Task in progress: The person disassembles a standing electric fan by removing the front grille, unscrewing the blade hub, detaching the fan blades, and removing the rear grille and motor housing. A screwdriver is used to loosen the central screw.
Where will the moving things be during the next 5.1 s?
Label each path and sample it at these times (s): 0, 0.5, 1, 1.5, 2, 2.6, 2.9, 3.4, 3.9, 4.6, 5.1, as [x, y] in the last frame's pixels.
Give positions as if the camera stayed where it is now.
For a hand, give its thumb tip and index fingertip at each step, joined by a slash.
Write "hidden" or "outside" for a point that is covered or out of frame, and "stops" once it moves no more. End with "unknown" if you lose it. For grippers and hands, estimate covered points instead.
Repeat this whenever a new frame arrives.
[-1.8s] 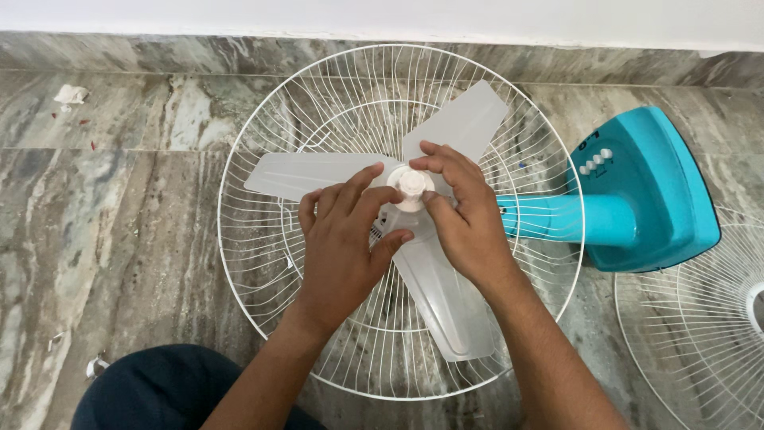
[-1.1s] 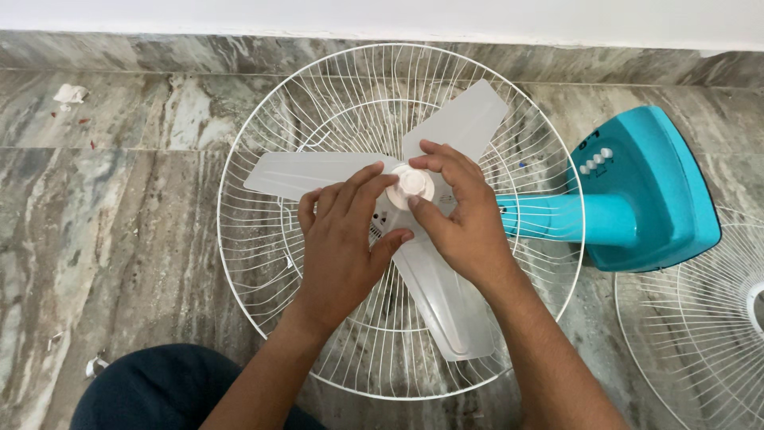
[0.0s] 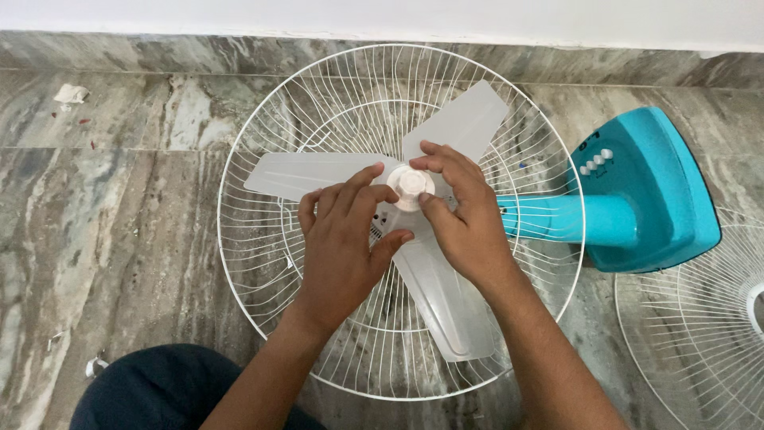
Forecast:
left hand: [417, 233]/[392, 194] [416, 234]/[393, 193] [416, 235]/[393, 196] [417, 235]/[388, 188] [418, 235]/[389, 184] [417, 235]/[391, 190] [416, 237]/[389, 179] [417, 234]/[389, 182] [417, 235]/[383, 175] [415, 236]/[391, 177] [416, 237]/[390, 184]

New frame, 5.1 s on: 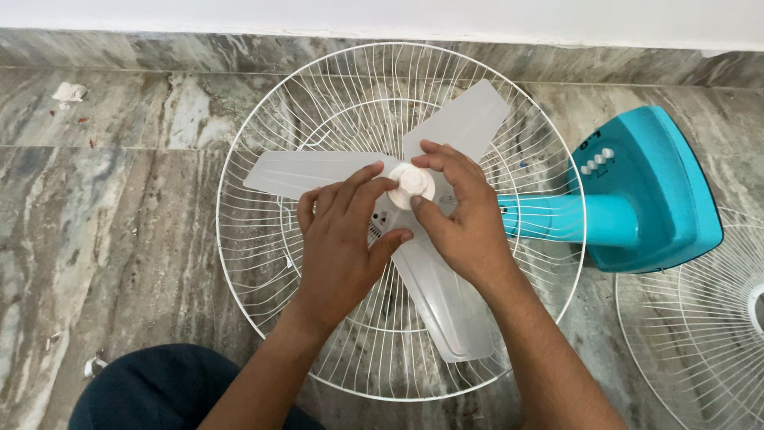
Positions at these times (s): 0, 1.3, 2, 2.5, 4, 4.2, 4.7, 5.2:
round white blade cap: [411, 185] [424, 172] [427, 174] [569, 185] [739, 347] stops
translucent three-blade fan propeller: [407, 197] [407, 197] [407, 197] [407, 197] [407, 197] [407, 197] [407, 197] [407, 178]
left hand: [417, 236]/[391, 184] [415, 237]/[389, 179] [414, 238]/[394, 175] [594, 271]/[620, 200] outside [737, 298]/outside [414, 222]/[408, 173] [388, 203]/[367, 154]
right hand: [417, 203]/[415, 162] [413, 189]/[425, 154] [422, 191]/[435, 157] [594, 229]/[617, 181] outside outside [481, 248]/[488, 209] [404, 227]/[439, 166]

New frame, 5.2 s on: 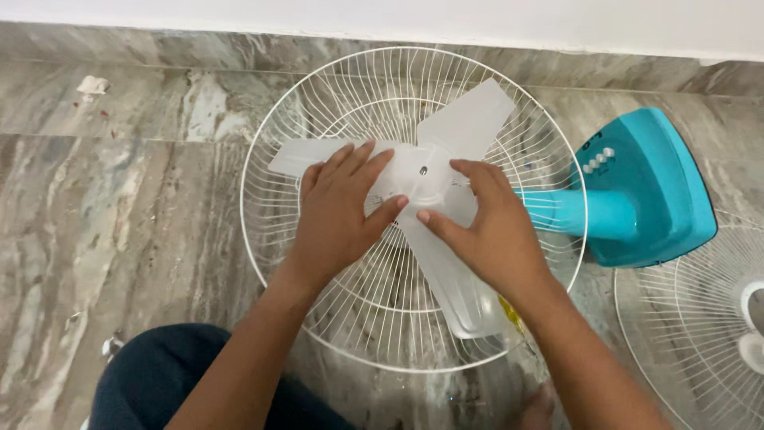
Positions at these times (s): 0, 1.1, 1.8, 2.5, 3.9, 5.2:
translucent three-blade fan propeller: [420, 179] [427, 187] [435, 179] [432, 173] [745, 165] [696, 297]
left hand: [405, 198]/[386, 151] [397, 225]/[373, 160] [403, 225]/[365, 153] [403, 224]/[366, 158] outside [713, 345]/outside
right hand: [420, 221]/[455, 163] [423, 229]/[460, 159] [427, 220]/[468, 134] [425, 229]/[476, 139] outside outside

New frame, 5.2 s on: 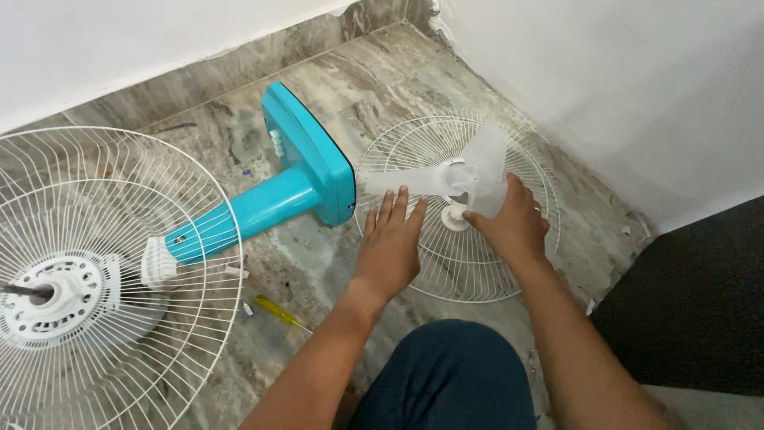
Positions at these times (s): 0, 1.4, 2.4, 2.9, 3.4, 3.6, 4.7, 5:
translucent three-blade fan propeller: [461, 182] [475, 170] stops
white lobed grille lock nut: [50, 294] [50, 294] [58, 313] stops
left hand: [405, 244]/[422, 199] [2, 389]/outside [28, 362]/outside outside [11, 359]/outside [13, 359]/outside [27, 370]/outside [27, 374]/outside
right hand: [466, 221]/[511, 176] [87, 327]/[77, 260] [29, 350]/[33, 291] [37, 351]/[35, 283] [42, 343]/[39, 289] [38, 344]/[33, 292] [44, 329]/[35, 301] [50, 321]/[32, 300]

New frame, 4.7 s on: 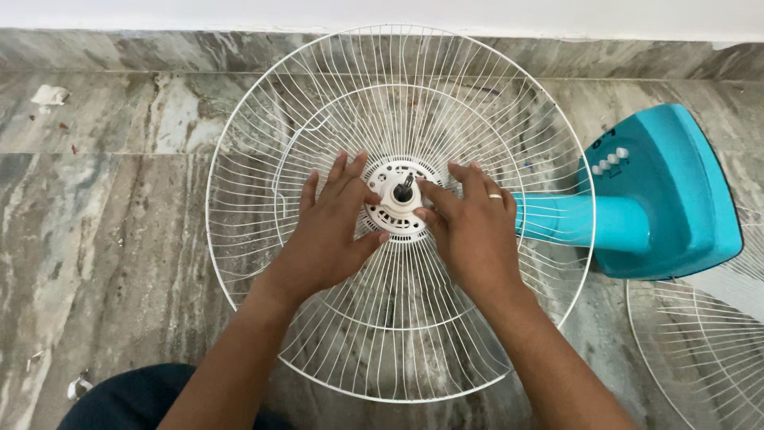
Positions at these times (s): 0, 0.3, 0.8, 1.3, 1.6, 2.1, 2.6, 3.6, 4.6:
left hand: [387, 235]/[374, 206] [389, 239]/[381, 199] [397, 226]/[387, 173] [383, 212]/[384, 173] [376, 209]/[381, 178] [376, 209]/[388, 179] [374, 211]/[392, 175] [372, 214]/[384, 166] [379, 215]/[389, 176]
right hand: [418, 213]/[422, 186] [424, 210]/[423, 184] [405, 226]/[410, 186] [410, 232]/[425, 201] [417, 230]/[420, 208] [409, 232]/[409, 182] [414, 216]/[420, 186] [399, 234]/[420, 188] [424, 209]/[419, 189]

